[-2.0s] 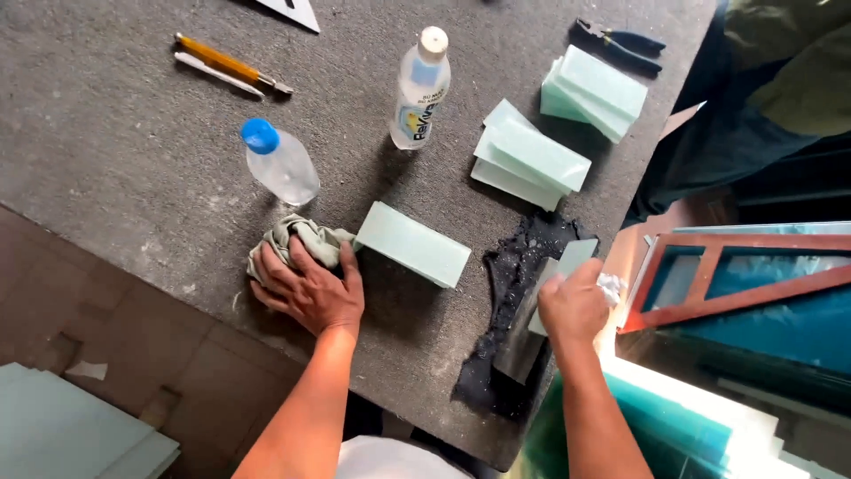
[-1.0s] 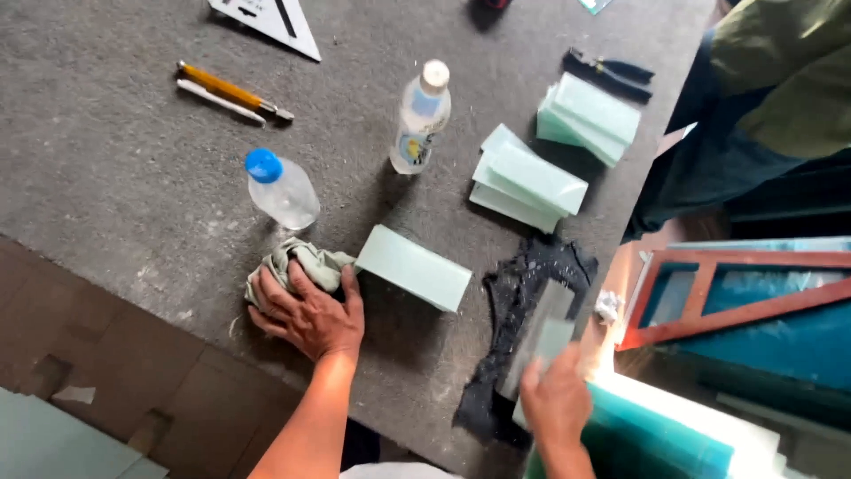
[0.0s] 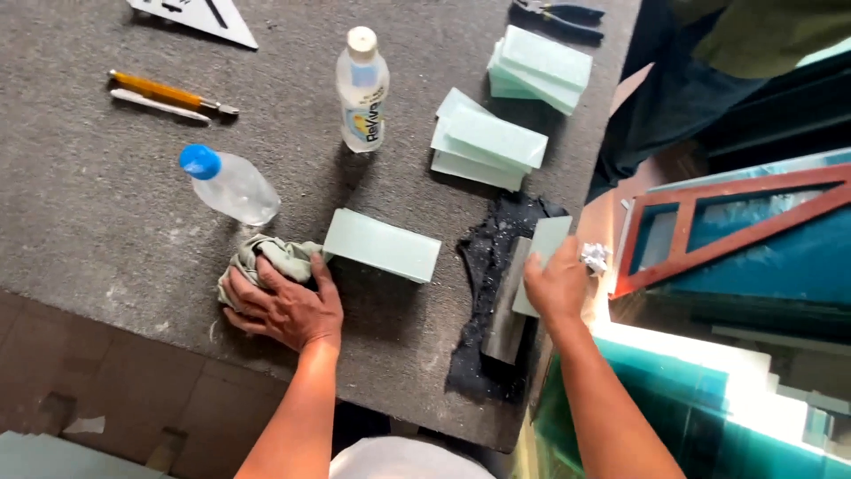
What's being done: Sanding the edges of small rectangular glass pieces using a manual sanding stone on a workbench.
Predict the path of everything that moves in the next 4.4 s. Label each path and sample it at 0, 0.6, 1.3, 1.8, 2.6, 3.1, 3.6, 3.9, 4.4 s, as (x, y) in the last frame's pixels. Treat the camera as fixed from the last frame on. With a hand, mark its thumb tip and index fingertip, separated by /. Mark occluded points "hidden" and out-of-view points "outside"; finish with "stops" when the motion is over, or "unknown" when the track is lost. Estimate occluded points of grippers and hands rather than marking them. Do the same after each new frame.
pale green rectangular glass piece: (541, 266) (521, 335) (613, 385) (548, 350) (515, 330) (524, 278) (535, 271) (527, 264) (551, 338)
left hand: (318, 258)/(259, 259) (316, 257)/(265, 263) (551, 362)/(527, 328) (557, 344)/(557, 326) (294, 286)/(247, 269) (293, 264)/(249, 253) stops
right hand: (532, 268)/(555, 258) (515, 311)/(532, 303) (609, 347)/(594, 384) (557, 343)/(536, 316) (516, 324)/(534, 311) (523, 285)/(540, 280) (521, 275)/(539, 271) (525, 266)/(543, 257) (549, 317)/(540, 303)

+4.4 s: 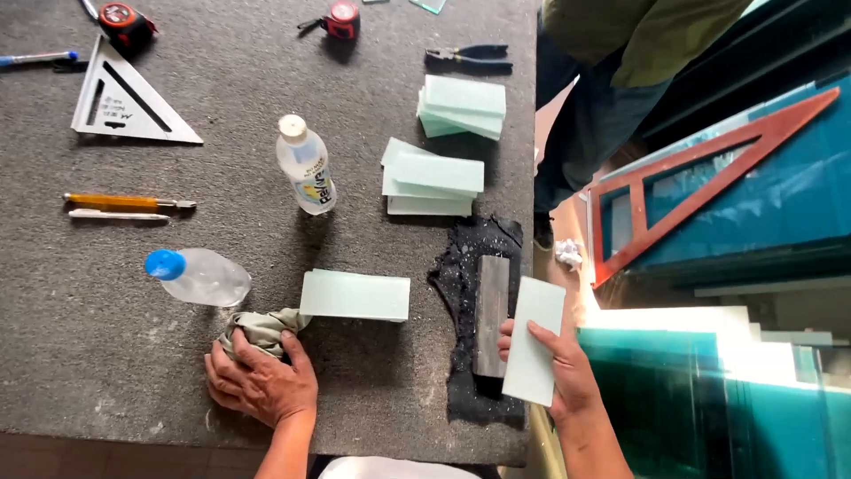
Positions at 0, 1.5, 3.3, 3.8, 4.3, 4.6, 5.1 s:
pale green rectangular glass piece: (535, 341) (510, 338) (494, 269) (518, 325) (546, 393) (527, 376) (540, 376)
clear plastic bottle with blue cap: (202, 277) (202, 277) hidden hidden hidden (395, 377) (435, 405)
right hand: (527, 322)/(518, 311) (499, 319)/(519, 312) (490, 287)/(504, 263) unknown

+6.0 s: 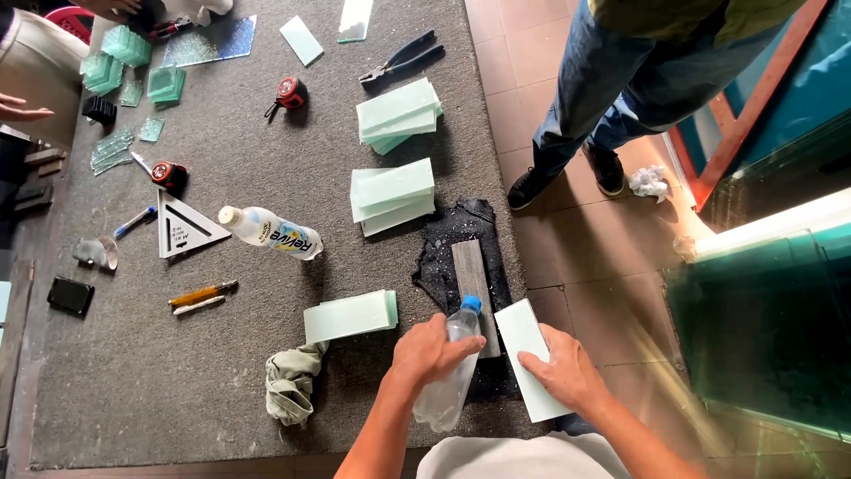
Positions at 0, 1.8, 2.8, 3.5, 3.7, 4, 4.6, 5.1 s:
pale green rectangular glass piece: (533, 359) (484, 294) (487, 251) (492, 262) (489, 267) (505, 324) (527, 314) (505, 265)
clear plastic bottle with blue cap: (449, 367) (217, 333) stops
right hand: (524, 353)/(526, 353) (467, 262)/(483, 253) (482, 264)/(500, 256) (482, 260)/(496, 243) (467, 255)/(483, 241) (486, 313)/(499, 292) (556, 334)/(497, 302) (542, 296)/(489, 273)

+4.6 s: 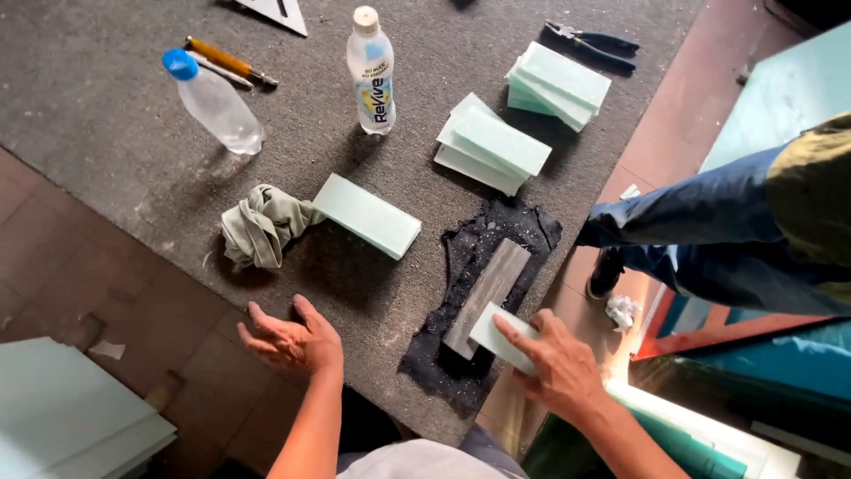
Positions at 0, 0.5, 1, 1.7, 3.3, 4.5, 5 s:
pale green rectangular glass piece: (512, 341) (528, 289) (531, 290) (548, 334) (573, 367) (537, 287) (520, 294)
left hand: (296, 297)/(251, 304) (297, 294)/(251, 302) (296, 293)/(250, 301) (295, 292)/(250, 301) (345, 304)/(297, 313) (299, 295)/(245, 304) unknown
right hand: (519, 375)/(499, 312) (532, 337)/(512, 284) (535, 338)/(517, 284) (545, 326)/(529, 321) (564, 396)/(562, 342) (537, 318)/(536, 265) unknown

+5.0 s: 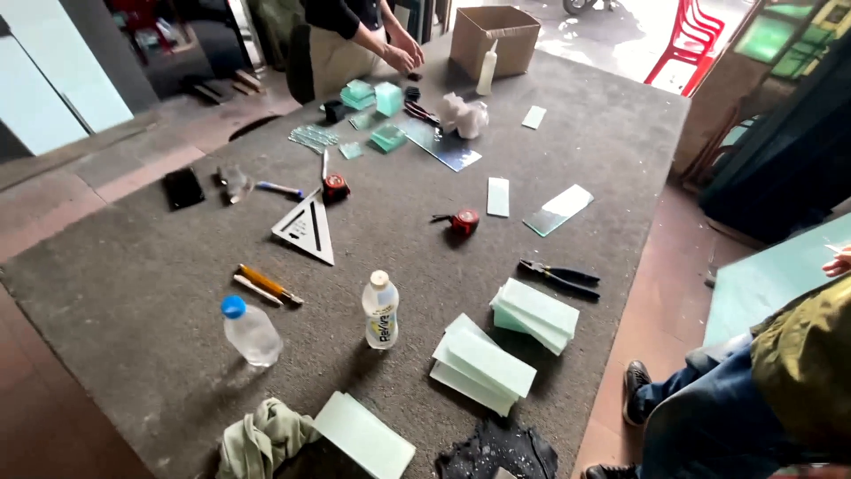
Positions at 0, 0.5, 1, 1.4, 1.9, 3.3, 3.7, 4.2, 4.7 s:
pale green rectangular glass piece: outside outside outside outside outside outside outside outside (528, 468)

